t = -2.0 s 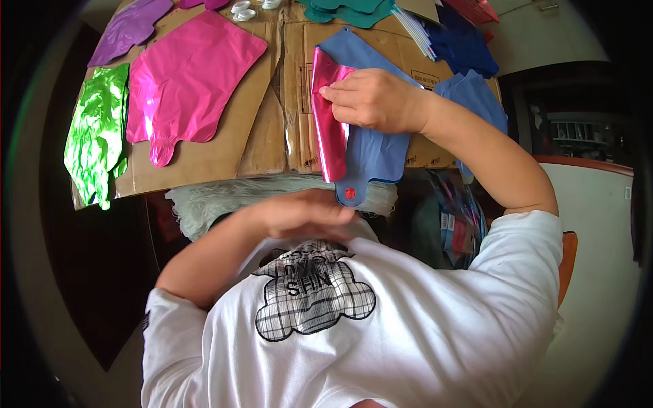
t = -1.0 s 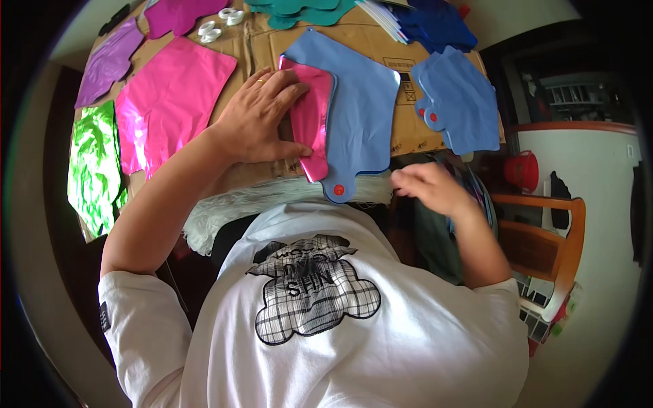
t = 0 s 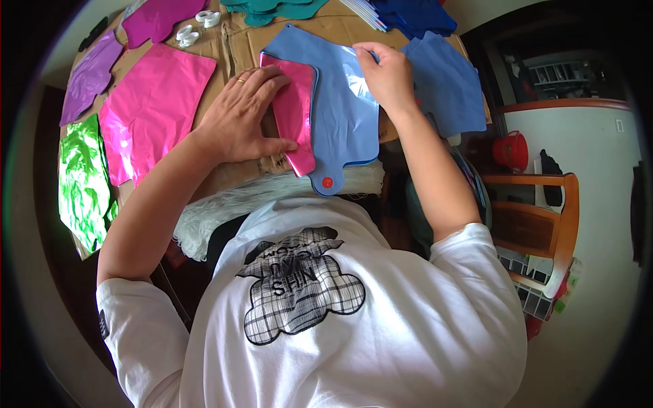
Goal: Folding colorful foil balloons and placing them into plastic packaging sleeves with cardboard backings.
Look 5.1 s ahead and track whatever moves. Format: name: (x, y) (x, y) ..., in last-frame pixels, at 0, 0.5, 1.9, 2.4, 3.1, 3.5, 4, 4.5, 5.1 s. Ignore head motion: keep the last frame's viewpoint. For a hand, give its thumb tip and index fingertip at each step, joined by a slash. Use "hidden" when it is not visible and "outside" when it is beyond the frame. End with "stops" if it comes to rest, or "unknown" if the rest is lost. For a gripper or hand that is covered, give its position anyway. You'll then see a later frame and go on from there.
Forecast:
pink and blue foil balloon bundle: (324, 110) (323, 109) (321, 104) (304, 104) stops
left hand: (289, 142)/(287, 75) (291, 140)/(289, 74) (295, 145)/(289, 72) (292, 143)/(285, 58) (294, 143)/(288, 70) (292, 144)/(290, 71) (294, 146)/(293, 89) stops
right hand: (359, 49)/(357, 46) (367, 55)/(359, 49) (367, 66)/(375, 68) (288, 105)/(295, 92) (304, 90)/(295, 85) (300, 99)/(298, 58) unknown

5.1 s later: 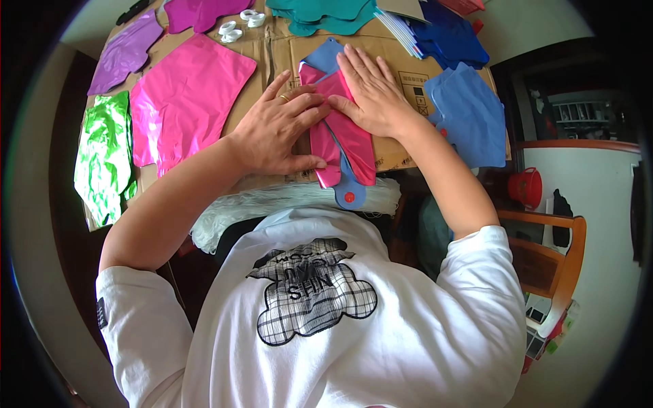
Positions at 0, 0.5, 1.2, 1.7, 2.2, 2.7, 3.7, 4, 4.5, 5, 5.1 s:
pink and blue foil balloon bundle: (337, 122) (335, 122) (333, 121) (339, 123) (339, 120) (343, 104) (348, 99) (348, 96) (346, 127) (357, 128) (357, 129)
left hand: (322, 162)/(329, 104) (323, 160)/(328, 104) (321, 161)/(326, 105) (321, 159)/(327, 105) (320, 159)/(327, 104) (330, 94)/(341, 88) (327, 88)/(342, 84) (321, 86)/(340, 75) (312, 76)/(336, 69) (309, 66)/(336, 42) (304, 57)/(340, 35)
right hand: (330, 100)/(345, 54) (317, 111)/(301, 60) (335, 174)/(344, 121) (355, 90)/(362, 97) (335, 100)/(338, 100) (355, 82)/(350, 82) (385, 104)/(365, 106) (378, 92)/(371, 105) (393, 87)/(369, 74) (400, 87)/(395, 92) (402, 87)/(396, 95)

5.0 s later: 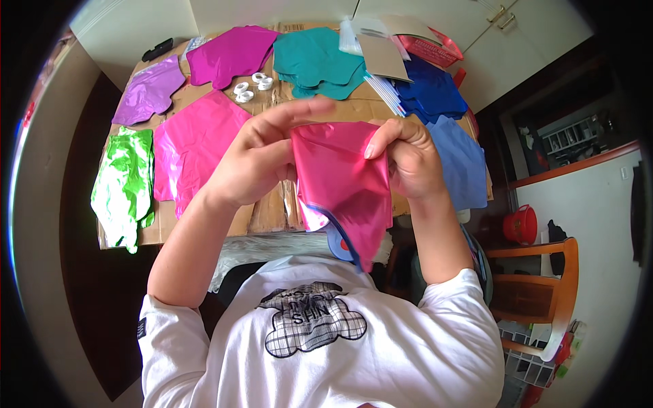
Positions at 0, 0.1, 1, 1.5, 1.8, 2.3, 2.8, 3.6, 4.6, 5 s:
pink and blue foil balloon bundle: (343, 182) (344, 183) (340, 199) (342, 208) (345, 206) (346, 206) (333, 188) (328, 178) (328, 200) (327, 192)
left hand: (307, 135)/(327, 115) (304, 129)/(329, 111) (328, 191)/(328, 190) (335, 198)/(340, 189) (337, 199)/(343, 188) (337, 206)/(336, 197) (324, 186)/(327, 176) (303, 157)/(317, 163) (297, 177)/(307, 179) (293, 165)/(310, 161)
right hand: (378, 147)/(371, 152) (379, 147)/(371, 154) (315, 149)/(333, 164) (314, 152)/(327, 153) (318, 150)/(327, 154) (315, 154)/(324, 162) (346, 154)/(343, 163) (354, 178)/(342, 167) (352, 188)/(347, 195) (369, 178)/(355, 179)

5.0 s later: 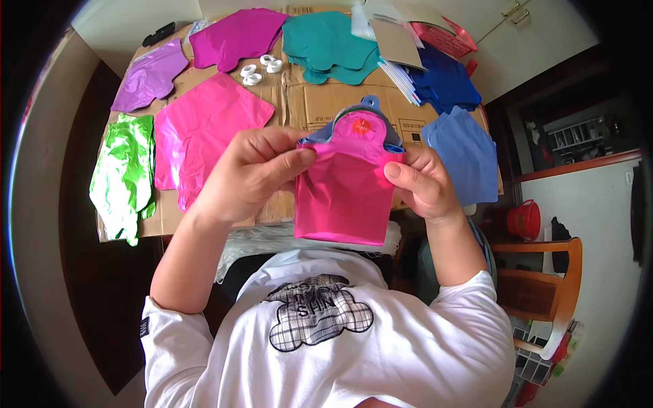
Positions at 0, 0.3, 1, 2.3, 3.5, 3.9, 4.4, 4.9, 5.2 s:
pink and blue foil balloon bundle: (345, 184) (347, 191) (356, 168) (325, 202) (365, 159) (399, 112) (475, 97) (471, 102) (491, 99)
left hand: (309, 153)/(326, 149) (299, 143)/(326, 132) (301, 121)/(323, 117) (318, 215)/(331, 212) (339, 175)/(346, 171) (372, 124)/(372, 129) (389, 64)/(390, 59) (391, 54)/(386, 53) (379, 41)/(387, 37)
right hand: (390, 169)/(373, 170) (395, 156)/(378, 141) (381, 164)/(379, 138) (330, 231)/(300, 204) (370, 172)/(359, 146) (408, 120)/(396, 101) (480, 105)/(477, 95) (478, 109)/(475, 97) (497, 105)/(493, 90)

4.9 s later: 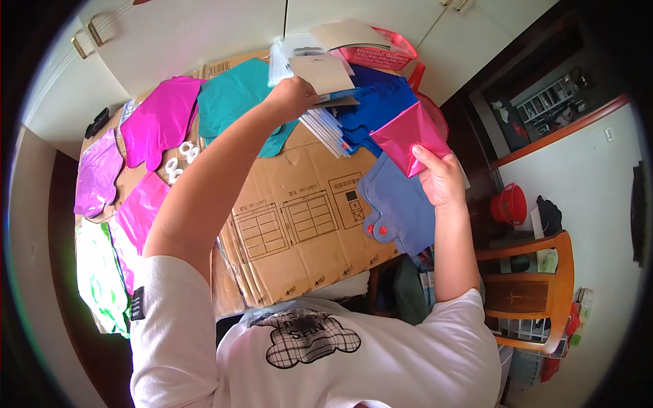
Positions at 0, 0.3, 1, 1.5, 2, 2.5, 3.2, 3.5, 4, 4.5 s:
pink and blue foil balloon bundle: (410, 138) (432, 132) (276, 276) (274, 287) (278, 296) (278, 290) (267, 279) (267, 276) (265, 289) (263, 286)
cardboard backing card with blue barcode flap: (322, 76) (308, 100) (265, 283) (263, 276) (267, 284) (268, 284) (268, 279) stops
left hand: (315, 99)/(310, 98) (277, 111)/(285, 102) (267, 323)/(259, 309) (280, 309)/(289, 297) (281, 313)/(294, 307) (281, 310)/(291, 305) (277, 300)/(286, 295) stops
right hand: (419, 146)/(415, 129) (439, 140)/(434, 118) (286, 284)/(284, 279) (280, 293)/(280, 289) (284, 305)/(282, 296) (285, 302)/(286, 297) (282, 321)/(239, 297) (285, 315)/(242, 294) (279, 319)/(244, 282) (280, 315)/(247, 280)

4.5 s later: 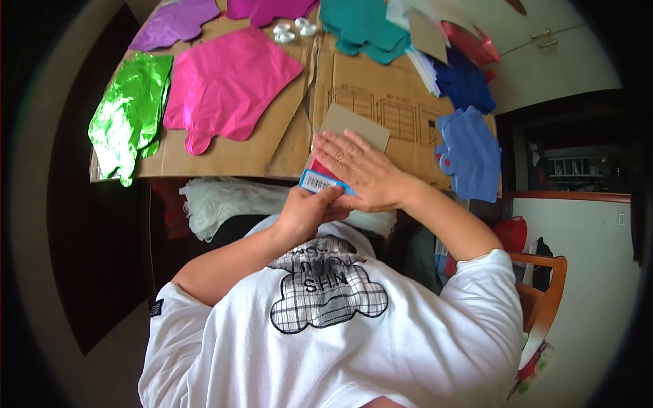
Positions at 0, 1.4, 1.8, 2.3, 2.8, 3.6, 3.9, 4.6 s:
pink and blue foil balloon bundle: (329, 165) (342, 178) (340, 180) (339, 192) (338, 182) (337, 174) (337, 174) (323, 177)
cardboard backing card with blue barcode flap: (345, 153) (344, 169) (343, 168) (340, 177) (337, 172) (337, 167) (337, 167) (342, 159)
small white ribbon coil: (308, 31) (320, 36) (372, 145) hidden hidden hidden hidden hidden
left hand: (337, 187)/(343, 189) (332, 199)/(339, 202) (329, 203)/(337, 200) (328, 208)/(334, 202) (327, 202)/(333, 198) (329, 197)/(335, 192) stops
right hand: (335, 201)/(320, 149) (326, 40)/(326, 39) (379, 142)/(374, 142) (356, 186)/(348, 183) (351, 170)/(339, 177) (345, 169)/(341, 162) (346, 169)/(344, 158) (322, 213)/(305, 159)

